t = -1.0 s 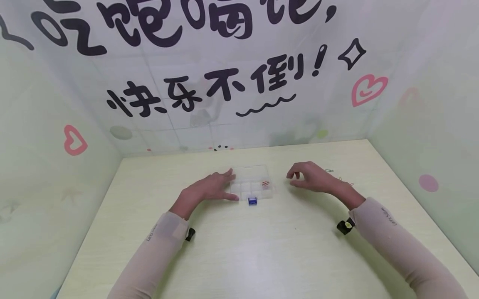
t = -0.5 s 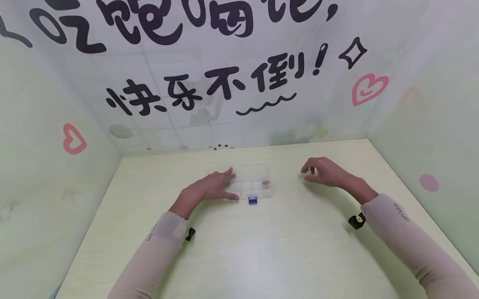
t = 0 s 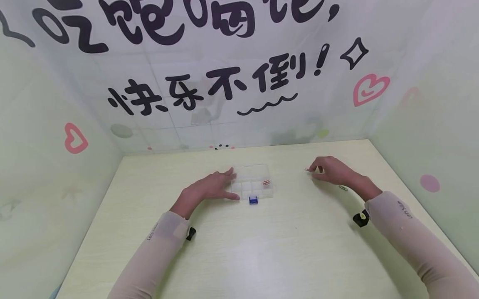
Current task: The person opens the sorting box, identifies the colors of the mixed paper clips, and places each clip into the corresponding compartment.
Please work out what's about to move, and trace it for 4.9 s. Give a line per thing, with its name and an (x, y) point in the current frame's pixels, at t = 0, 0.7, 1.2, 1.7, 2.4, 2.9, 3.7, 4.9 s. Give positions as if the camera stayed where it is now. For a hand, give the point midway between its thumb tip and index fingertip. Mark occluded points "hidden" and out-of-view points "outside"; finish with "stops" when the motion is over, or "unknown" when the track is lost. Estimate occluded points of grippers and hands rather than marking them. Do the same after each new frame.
yellow paper clip: hidden hidden hidden (313, 179) (301, 180) (286, 183) (268, 188) (267, 190)
right hand: (304, 174) (307, 175) (307, 176) (306, 179) (296, 181) (282, 183) (264, 188) (286, 181)

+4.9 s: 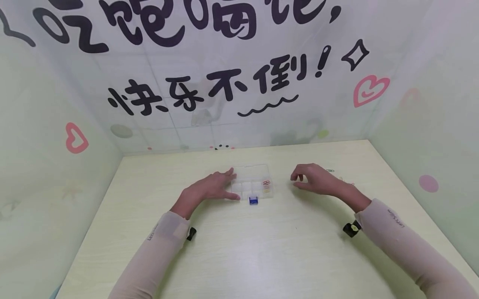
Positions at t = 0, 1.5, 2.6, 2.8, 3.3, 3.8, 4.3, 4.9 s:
yellow paper clip: (341, 179) hidden (340, 183) (340, 183) (338, 183) (331, 181) (316, 181) (294, 183)
right hand: (286, 183) (329, 189) (333, 184) (334, 184) (332, 184) (325, 181) (311, 181) (289, 184)

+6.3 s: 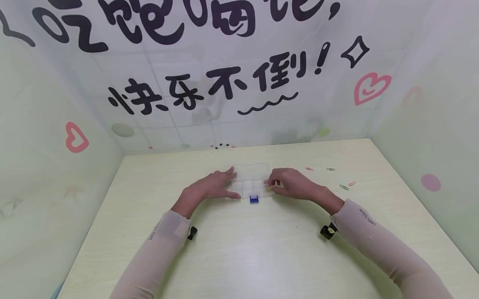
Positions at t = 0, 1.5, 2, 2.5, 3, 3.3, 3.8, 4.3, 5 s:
green paper clip: (344, 187) hidden hidden hidden (343, 187) (343, 187) (338, 184) (326, 182) (302, 181)
right hand: (264, 188) (306, 179) (322, 181) (333, 184) (337, 187) (337, 188) (333, 185) (323, 183) (300, 183)

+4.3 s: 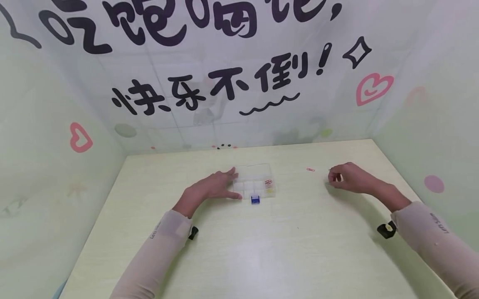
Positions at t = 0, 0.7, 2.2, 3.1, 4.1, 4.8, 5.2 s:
green paper clip: (328, 183) (304, 181) (261, 180) (256, 183) stops
right hand: (324, 184) (301, 183) (256, 181) (269, 178) (303, 172) (321, 170) (326, 170)

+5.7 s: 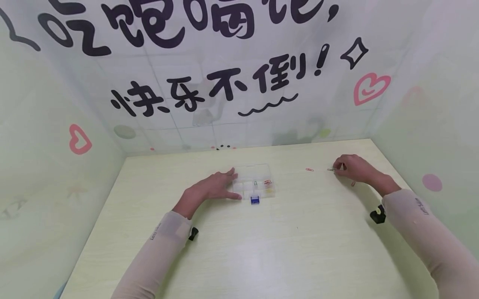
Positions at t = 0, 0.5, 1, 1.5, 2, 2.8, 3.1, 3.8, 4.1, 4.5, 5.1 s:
green paper clip: (332, 169) (331, 169) (330, 171) (328, 169) (314, 170) (284, 173) (272, 174) (258, 179) stops
right hand: (327, 171) (325, 170) (325, 172) (324, 170) (310, 171) (280, 174) (269, 176) (254, 180) (254, 181) (265, 176) (290, 168)

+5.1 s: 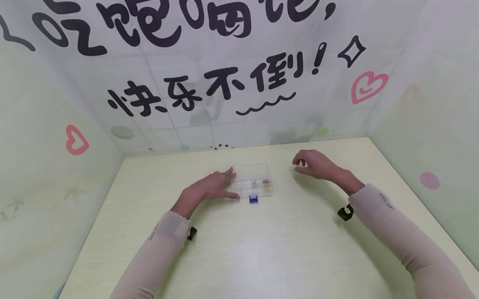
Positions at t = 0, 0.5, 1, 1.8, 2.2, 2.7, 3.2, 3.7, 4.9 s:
red paper clip: (307, 168) (307, 168) (307, 168) (307, 171) (305, 171) (295, 173) (283, 175) (270, 178) (264, 183)
right hand: (288, 167) (299, 166) (300, 169) (301, 172) (300, 172) (291, 173) (279, 176) (266, 181) (258, 183)

